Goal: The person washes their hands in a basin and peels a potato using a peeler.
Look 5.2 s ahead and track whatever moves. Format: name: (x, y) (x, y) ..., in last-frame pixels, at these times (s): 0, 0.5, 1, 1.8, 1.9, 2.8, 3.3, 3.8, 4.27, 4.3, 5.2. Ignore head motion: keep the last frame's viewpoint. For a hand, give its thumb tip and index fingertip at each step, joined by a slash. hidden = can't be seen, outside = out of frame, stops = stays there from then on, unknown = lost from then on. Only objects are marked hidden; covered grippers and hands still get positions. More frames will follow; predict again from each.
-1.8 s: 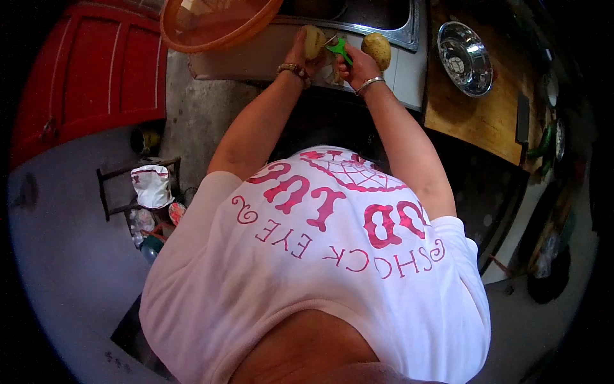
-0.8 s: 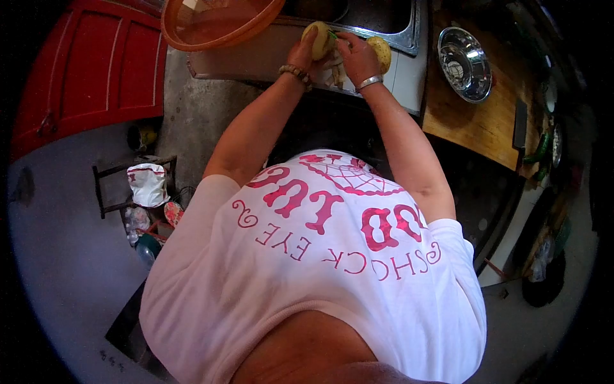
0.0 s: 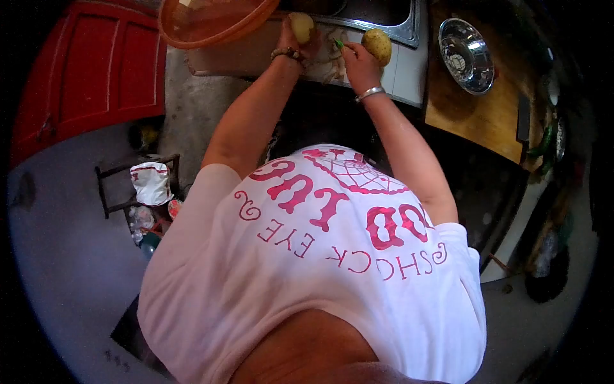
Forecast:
partly peeled yellow potato: (301, 27) (317, 39) (303, 29) (311, 35) (312, 36) (314, 33) (308, 27) (310, 29) (308, 28) (310, 29) (317, 30)
green vegetable peeler: (339, 43) (334, 27) (343, 38) (332, 35) (331, 33) (324, 37) (331, 35) (327, 38) (336, 42) (338, 42) (324, 50)
left hand: (286, 20)/(302, 23) (308, 28)/(321, 32) (292, 19)/(305, 25) (299, 25)/(312, 31) (300, 25)/(314, 30) (301, 24)/(320, 30) (298, 17)/(305, 23) (296, 21)/(306, 27) (293, 18)/(304, 22) (296, 18)/(306, 23) (309, 21)/(319, 26)
right hand: (344, 50)/(343, 48) (343, 32)/(342, 28) (349, 42)/(348, 40) (337, 39)/(339, 37) (337, 37)/(338, 34) (329, 43)/(331, 39) (335, 40)/(336, 38) (332, 45)/(334, 41) (341, 46)/(342, 43) (343, 44)/(343, 44) (335, 52)/(337, 48)

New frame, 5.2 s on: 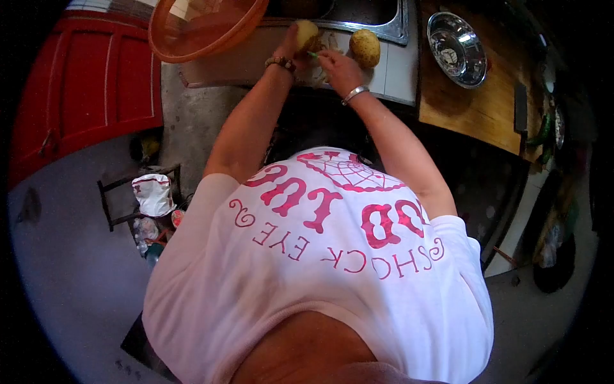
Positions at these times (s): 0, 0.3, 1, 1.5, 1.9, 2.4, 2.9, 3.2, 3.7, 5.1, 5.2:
partly peeled yellow potato: (305, 35) (304, 33) (293, 38) (300, 44) (303, 39) (299, 36) (303, 35) (308, 40) (316, 43) (301, 44) (298, 41)
green vegetable peeler: (313, 54) (332, 42) (339, 37) (317, 38) (316, 37) (307, 59) (333, 37) (325, 27) (331, 30) (320, 33) (315, 42)
left hand: (296, 26)/(307, 31) (294, 24)/(304, 28) (280, 30)/(296, 32) (286, 33)/(302, 34) (289, 28)/(304, 31) (286, 26)/(304, 28) (291, 23)/(306, 27) (299, 29)/(311, 34) (300, 30)/(316, 35) (292, 32)/(304, 39) (284, 28)/(299, 34)
right hand: (324, 55)/(325, 51) (340, 41)/(336, 45) (335, 39)/(335, 37) (320, 45)/(323, 36) (316, 46)/(320, 35) (313, 67)/(311, 55) (341, 37)/(334, 36) (332, 29)/(331, 25) (335, 39)/(335, 35) (325, 32)/(328, 31) (319, 37)/(321, 37)

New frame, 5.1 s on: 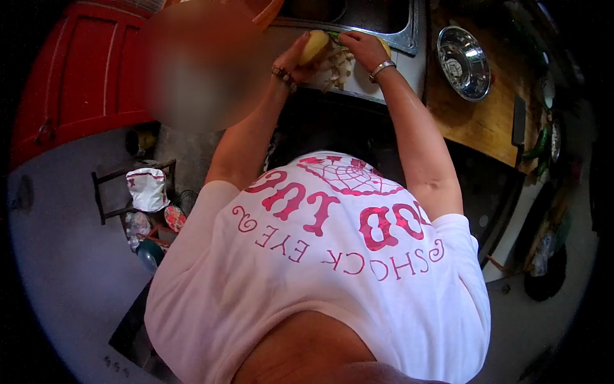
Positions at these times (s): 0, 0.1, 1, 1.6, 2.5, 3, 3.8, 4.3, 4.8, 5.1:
partly peeled yellow potato: (314, 46) (311, 43) (297, 43) (307, 49) (298, 42) (298, 42) (299, 43) (300, 43) (303, 41) (306, 44)
green vegetable peeler: (335, 36) (330, 46) (340, 37) (329, 33) (331, 33) (341, 34) (338, 49) (343, 50) (343, 50) (340, 40)
left hand: (306, 33)/(317, 41) (298, 29)/(312, 36) (282, 31)/(301, 35) (298, 37)/(312, 41) (306, 42)/(300, 39) (280, 32)/(306, 34) (277, 34)/(304, 32) (279, 33)/(305, 31) (281, 33)/(307, 30) (290, 34)/(309, 33)
right hand: (341, 37)/(342, 36) (334, 41)/(336, 41) (350, 31)/(343, 37) (334, 33)/(335, 36) (337, 41)/(331, 34) (351, 26)/(351, 33) (346, 43)/(345, 54) (350, 46)/(345, 55) (351, 46)/(345, 52) (348, 37)/(344, 42)

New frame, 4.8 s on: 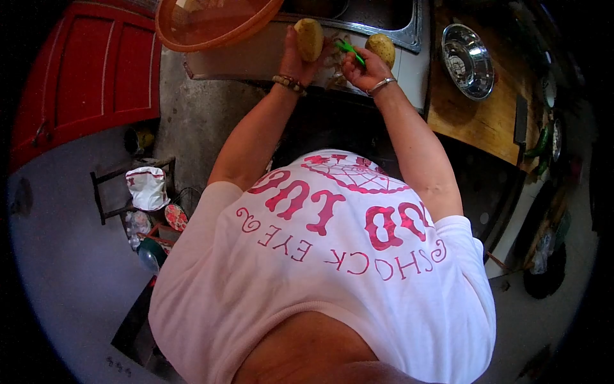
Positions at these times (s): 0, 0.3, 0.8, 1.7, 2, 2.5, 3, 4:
green vegetable peeler: (348, 49) (346, 39) (330, 26) (351, 52) (341, 32) (329, 36) (321, 57) (323, 52)
left hand: (287, 31)/(312, 28) (295, 32)/(314, 30) (316, 33)/(320, 34) (296, 22)/(311, 26) (302, 27)/(321, 31) (311, 26)/(327, 32) (298, 25)/(319, 28) (301, 23)/(317, 28)
right hand: (357, 45)/(350, 51) (354, 36)/(350, 40) (336, 30)/(341, 26) (360, 49)/(354, 55) (348, 36)/(348, 31) (335, 42)/(336, 35) (328, 65)/(329, 58) (332, 55)/(333, 49)

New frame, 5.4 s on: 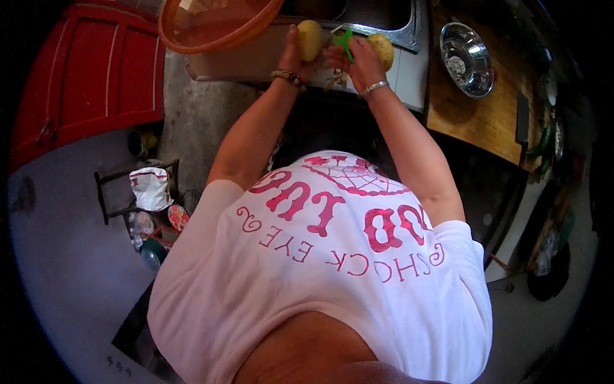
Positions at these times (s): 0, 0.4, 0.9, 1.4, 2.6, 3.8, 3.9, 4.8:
partly peeled yellow potato: (310, 40) (309, 41) (315, 40) (307, 34) (325, 54) (312, 39) (314, 40) (307, 33)
green vegetable peeler: (342, 39) (345, 36) (326, 36) (320, 61) (344, 24) (329, 41) (330, 45) (332, 35)
left hand: (289, 28)/(314, 31) (292, 30)/(312, 33) (309, 29)/(321, 32) (295, 20)/(312, 25) (309, 32)/(332, 46) (296, 27)/(310, 28) (296, 28)/(311, 28) (291, 25)/(310, 21)
right hand: (349, 39)/(342, 39) (346, 43)/(345, 36) (331, 43)/(331, 33) (329, 67)/(331, 57) (348, 32)/(348, 23) (331, 49)/(335, 43) (330, 51)/(335, 44) (338, 45)/(338, 40)

